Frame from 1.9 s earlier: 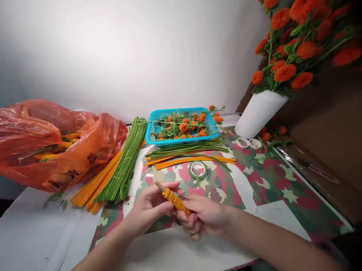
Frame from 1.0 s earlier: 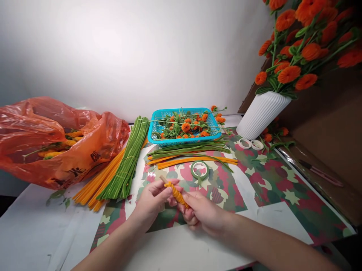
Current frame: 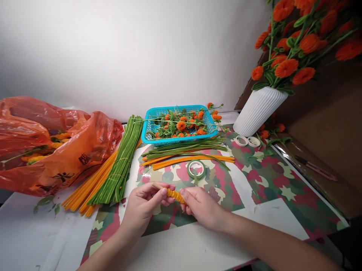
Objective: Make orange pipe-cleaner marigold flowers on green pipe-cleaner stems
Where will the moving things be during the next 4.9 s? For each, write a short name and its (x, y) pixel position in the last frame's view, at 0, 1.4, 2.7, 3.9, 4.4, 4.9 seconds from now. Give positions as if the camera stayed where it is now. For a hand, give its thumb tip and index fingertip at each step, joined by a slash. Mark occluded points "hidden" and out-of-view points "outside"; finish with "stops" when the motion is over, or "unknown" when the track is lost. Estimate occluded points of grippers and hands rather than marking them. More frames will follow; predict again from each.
coiled orange pipe cleaner: (176, 196) (171, 192) (158, 181) (138, 182) (115, 175) (134, 169)
thin wooden stick: (180, 198) (178, 196) (161, 185) (163, 191) (188, 172) (181, 170)
left hand: (169, 189)/(168, 192) (165, 184)/(166, 181) (166, 186)/(163, 170) (161, 188)/(149, 173) (148, 173)/(138, 165) (153, 169)/(151, 174)
right hand: (178, 188)/(184, 210) (176, 197)/(177, 214) (176, 196)/(179, 211) (181, 195)/(191, 207) (210, 176)/(216, 184) (193, 160)/(192, 162)

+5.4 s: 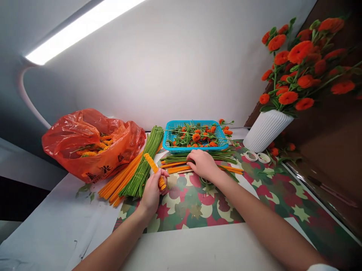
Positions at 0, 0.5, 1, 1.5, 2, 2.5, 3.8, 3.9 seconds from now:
coiled orange pipe cleaner: (155, 169) (153, 170) (154, 137) (158, 136) (158, 138) (166, 145) (168, 138) (165, 137)
green pipe cleaner: hidden (198, 153) (207, 136) (211, 136) (205, 141) (198, 147) (196, 145) (195, 145)
left hand: (164, 168)/(167, 176) (165, 168)/(166, 174) (172, 132)/(170, 138) (174, 135)/(173, 135) (176, 138)/(175, 137) (186, 147)/(182, 144) (175, 134)/(175, 134) (173, 132)/(172, 132)
right hand: (188, 163)/(188, 163) (191, 157)/(187, 158) (210, 136)/(208, 142) (213, 135)/(213, 141) (208, 140)/(207, 147) (198, 145)/(198, 153) (199, 148)/(199, 155) (200, 147)/(200, 154)

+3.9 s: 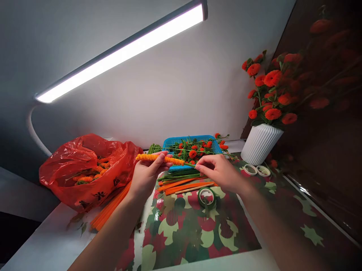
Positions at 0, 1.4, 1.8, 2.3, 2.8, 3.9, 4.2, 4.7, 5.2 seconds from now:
coiled orange pipe cleaner: (161, 159) (162, 160) (161, 162) (162, 163) (167, 165) (161, 164) (169, 167) (161, 162) (166, 165)
green pipe cleaner: (190, 165) (189, 166) (186, 168) (184, 169) (179, 169) (169, 165) (169, 167) (161, 162) (166, 165)
left hand: (167, 154)/(167, 152) (170, 156)/(171, 155) (171, 157)/(175, 158) (173, 159)/(177, 159) (176, 160)/(179, 161) (171, 158)/(175, 160) (180, 163)/(183, 166) (169, 158)/(159, 153) (169, 160)/(161, 155)
right hand: (196, 167)/(196, 173) (196, 170)/(199, 178) (196, 172)/(199, 179) (196, 174)/(198, 180) (193, 173)/(195, 181) (195, 175)/(200, 184) (195, 178)/(204, 187) (201, 165)/(188, 161) (195, 159)/(190, 166)

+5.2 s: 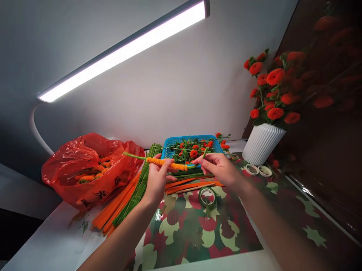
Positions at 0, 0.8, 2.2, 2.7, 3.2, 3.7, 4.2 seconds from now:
coiled orange pipe cleaner: (167, 164) (164, 191) (157, 166) (177, 182) (179, 166) (181, 168) (181, 169)
green pipe cleaner: (167, 164) (160, 196) (182, 165) (181, 171) (200, 172) stops
left hand: (170, 160)/(162, 154) (183, 168)/(188, 175) (162, 155)/(154, 155) (193, 185)/(195, 189) (185, 170)/(186, 164) (184, 171)/(187, 166) (185, 170)/(189, 168)
right hand: (196, 159)/(191, 165) (190, 162)/(190, 165) (205, 155)/(206, 159) (197, 169)/(184, 165) (210, 162)/(196, 160) (211, 164)/(197, 163) (210, 164)/(199, 163)

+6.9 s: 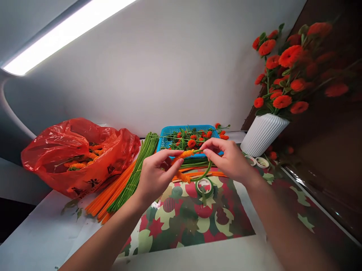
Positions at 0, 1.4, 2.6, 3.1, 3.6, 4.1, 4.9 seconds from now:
coiled orange pipe cleaner: (179, 159) (180, 157) (177, 150) (180, 154) (181, 156) (182, 159) (180, 157)
green pipe cleaner: (201, 166) (197, 172) (192, 165) (194, 166) (194, 169) (195, 170) (193, 173)
left hand: (183, 160)/(183, 154) (182, 160)/(184, 156) (176, 156)/(177, 147) (179, 159)/(181, 153) (183, 160)/(183, 156) (184, 163)/(186, 160) (184, 161)/(184, 156)
right hand: (205, 150)/(201, 153) (198, 153)/(196, 156) (195, 151)/(196, 151) (199, 153)/(198, 155) (200, 155)/(198, 158) (200, 154)/(196, 159) (192, 158)/(194, 159)

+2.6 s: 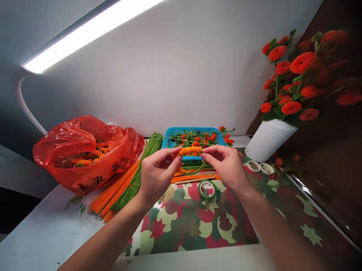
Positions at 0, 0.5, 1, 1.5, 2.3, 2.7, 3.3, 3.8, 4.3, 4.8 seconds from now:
coiled orange pipe cleaner: (183, 152) (186, 156) (186, 158) (188, 161) (186, 159) (185, 154) (185, 153) (184, 151) (175, 148) (179, 155)
green pipe cleaner: (197, 168) (199, 168) (199, 172) (200, 173) (198, 175) (200, 169) (199, 165) (199, 167) (194, 161) (186, 180)
left hand: (182, 157)/(183, 149) (184, 161)/(186, 155) (188, 163)/(189, 158) (190, 165)/(191, 162) (190, 163)/(189, 158) (181, 154)/(182, 154) (185, 158)/(186, 151) (181, 151)/(182, 151) (173, 146)/(174, 152) (175, 147)/(172, 154)
right hand: (201, 154)/(201, 154) (204, 155)/(203, 158) (205, 157)/(203, 161) (206, 157)/(202, 161) (198, 160)/(199, 161) (204, 152)/(205, 153) (202, 152)/(200, 151) (201, 151)/(201, 151) (202, 162)/(203, 173) (200, 170)/(209, 186)

